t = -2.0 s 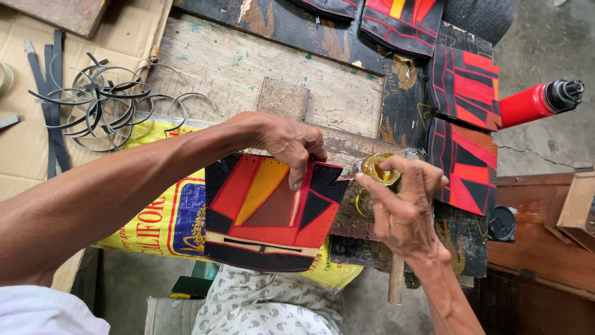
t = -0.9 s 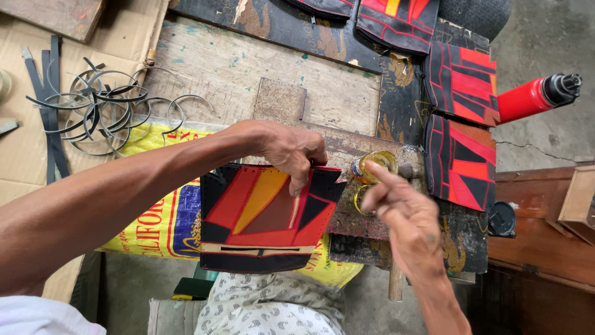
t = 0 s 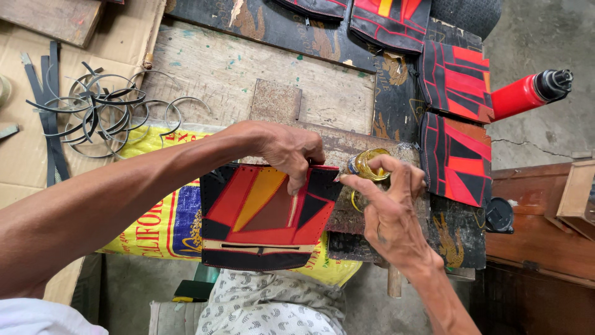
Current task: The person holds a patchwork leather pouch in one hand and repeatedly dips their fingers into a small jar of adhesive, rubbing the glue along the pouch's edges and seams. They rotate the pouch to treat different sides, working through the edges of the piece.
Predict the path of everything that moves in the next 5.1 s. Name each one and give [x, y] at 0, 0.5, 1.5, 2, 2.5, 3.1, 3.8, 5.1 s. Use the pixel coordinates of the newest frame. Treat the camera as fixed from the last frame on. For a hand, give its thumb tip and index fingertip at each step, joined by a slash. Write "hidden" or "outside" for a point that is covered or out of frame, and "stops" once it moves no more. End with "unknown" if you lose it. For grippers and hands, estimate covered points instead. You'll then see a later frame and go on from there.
red and black patchwork leather pouch with a cream zipper strip: [266, 217] [265, 217] [267, 218] [266, 216] [268, 216] [280, 204] [267, 183] [261, 180]
left hand: [291, 192]/[304, 184] [292, 193]/[304, 183] [293, 195]/[309, 186] [284, 193]/[299, 185] [240, 230]/[240, 149] [235, 278]/[263, 241] [273, 244]/[263, 219] [263, 229]/[265, 212]
right hand: [377, 205]/[346, 181] [381, 200]/[349, 185] [370, 210]/[342, 173] [400, 195]/[451, 147] [317, 201]/[362, 151] [358, 217]/[394, 145] [345, 182]/[388, 138] [401, 169]/[382, 175]

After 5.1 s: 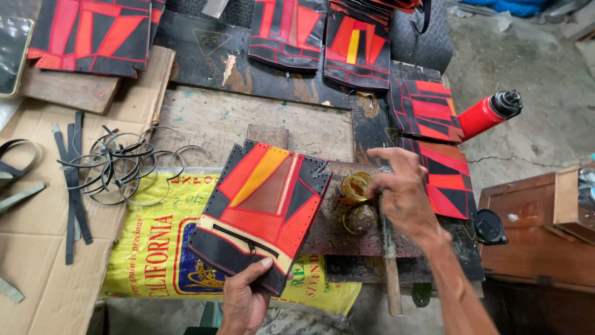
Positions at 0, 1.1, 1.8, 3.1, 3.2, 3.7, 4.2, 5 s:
red and black patchwork leather pouch with a cream zipper strip: [260, 214] [283, 217] [284, 211] [270, 202] [269, 201] [270, 195] [277, 183] [283, 183]
left hand: [265, 261]/[266, 245] [283, 262]/[285, 255] [284, 254]/[286, 250] [278, 245]/[277, 232] [276, 245]/[272, 230] [278, 237]/[274, 226] [288, 223]/[286, 217] [290, 224]/[288, 216]
right hand: [386, 189]/[370, 197] [331, 205]/[337, 186] [343, 216]/[328, 203] [395, 205]/[368, 192] [390, 202]/[363, 191] [390, 198]/[372, 197] [348, 221]/[341, 195] [346, 223]/[326, 192]

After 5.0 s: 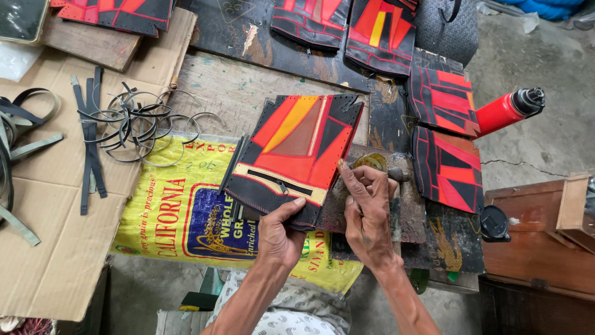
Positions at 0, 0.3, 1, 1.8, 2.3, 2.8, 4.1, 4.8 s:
red and black patchwork leather pouch with a cream zipper strip: [294, 160] [292, 159] [293, 156] [293, 160] [288, 167] [291, 169] [271, 156] [259, 176]
left hand: [298, 201]/[296, 193] [297, 199]/[298, 191] [299, 194]/[297, 188] [298, 198]/[294, 190] [293, 209]/[291, 197] [295, 214]/[287, 196] [288, 202]/[268, 180] [273, 228]/[260, 203]
right hand: [354, 203]/[338, 170] [355, 211]/[330, 191] [355, 215]/[325, 209] [358, 208]/[327, 193] [351, 215]/[329, 199] [371, 187]/[351, 169] [385, 212]/[366, 202] [402, 187]/[382, 184]

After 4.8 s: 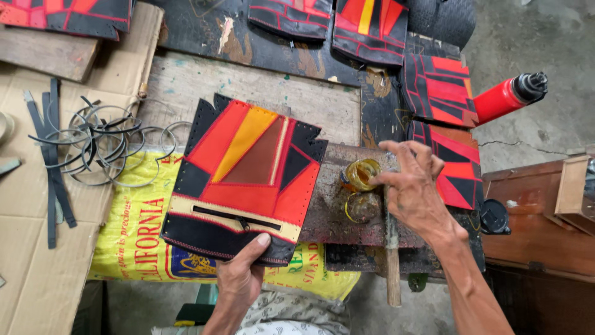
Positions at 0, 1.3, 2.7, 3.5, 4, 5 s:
red and black patchwork leather pouch with a cream zipper strip: [246, 184] [259, 193] [259, 185] [262, 176] [267, 156] [274, 163]
left hand: [264, 239]/[249, 212] [268, 254]/[263, 231] [268, 251]/[266, 230] [277, 242]/[270, 221] [287, 222]/[274, 198] [294, 217]/[281, 193]
right hand: [398, 189]/[376, 186] [371, 203]/[355, 171] [371, 209]/[340, 198] [361, 228]/[327, 225] [358, 234]/[330, 215] [363, 241]/[325, 244]

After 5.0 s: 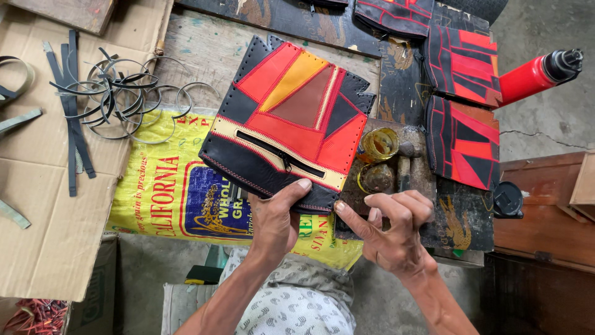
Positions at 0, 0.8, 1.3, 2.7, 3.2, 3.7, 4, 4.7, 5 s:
red and black patchwork leather pouch with a cream zipper strip: [288, 128] [292, 129] [293, 138] [290, 155] [285, 129] [265, 112] [289, 120] [296, 113] [319, 124]
left hand: [306, 184]/[294, 160] [305, 178]/[294, 154] [300, 194]/[283, 159] [288, 210]/[284, 180] [298, 182]/[279, 152] [292, 163]/[267, 141] [288, 163]/[281, 141] [228, 164]/[260, 154] [193, 191]/[210, 162]
right hand: [374, 210]/[335, 210] [369, 211]/[334, 208] [367, 193]/[353, 169] [404, 160]/[392, 123] [355, 204]/[350, 165] [375, 199]/[384, 193] [362, 179]/[363, 149] [357, 118]/outside [397, 129]/[470, 10]

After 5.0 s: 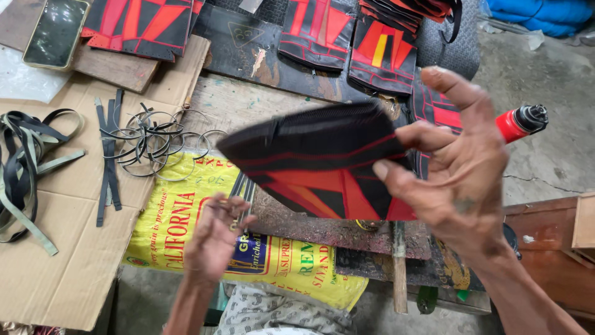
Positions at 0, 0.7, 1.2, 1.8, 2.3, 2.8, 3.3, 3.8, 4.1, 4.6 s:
red and black patchwork leather pouch with a cream zipper strip: [321, 163] [322, 153] [269, 222] [277, 225] [272, 218] [281, 211] [283, 210] [287, 191] [293, 180] [286, 173]
left hand: [206, 224]/[222, 198] [292, 198]/[278, 166] [244, 246]/[236, 228] [254, 261]/[251, 242] [253, 257]/[252, 231] [258, 249]/[267, 228] [261, 247]/[267, 226] [270, 232]/[276, 217] [275, 222]/[277, 205] [267, 218]/[272, 205]
right hand: [385, 167]/[431, 81] [390, 156]/[397, 124] [399, 206]/[375, 189] [400, 202]/[379, 196] [382, 204]/[373, 195] [350, 213]/[358, 169] [348, 220]/[354, 175] [337, 239]/[344, 192] [342, 244]/[339, 202] [404, 198]/[385, 188]

